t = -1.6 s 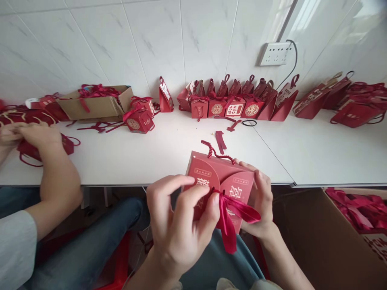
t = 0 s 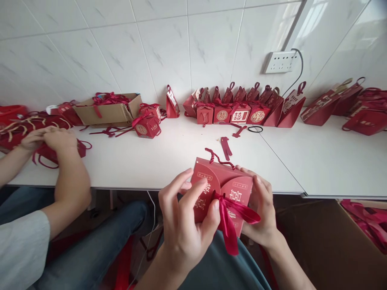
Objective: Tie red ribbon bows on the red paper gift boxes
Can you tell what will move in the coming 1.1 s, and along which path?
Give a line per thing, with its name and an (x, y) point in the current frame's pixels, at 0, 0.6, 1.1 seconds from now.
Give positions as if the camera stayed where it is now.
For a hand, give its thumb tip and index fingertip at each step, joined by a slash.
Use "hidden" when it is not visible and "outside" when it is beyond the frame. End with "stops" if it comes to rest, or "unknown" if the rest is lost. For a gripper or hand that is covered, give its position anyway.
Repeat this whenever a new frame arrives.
left hand: (211, 199)/(206, 182) (209, 204)/(213, 196) (217, 200)/(207, 172)

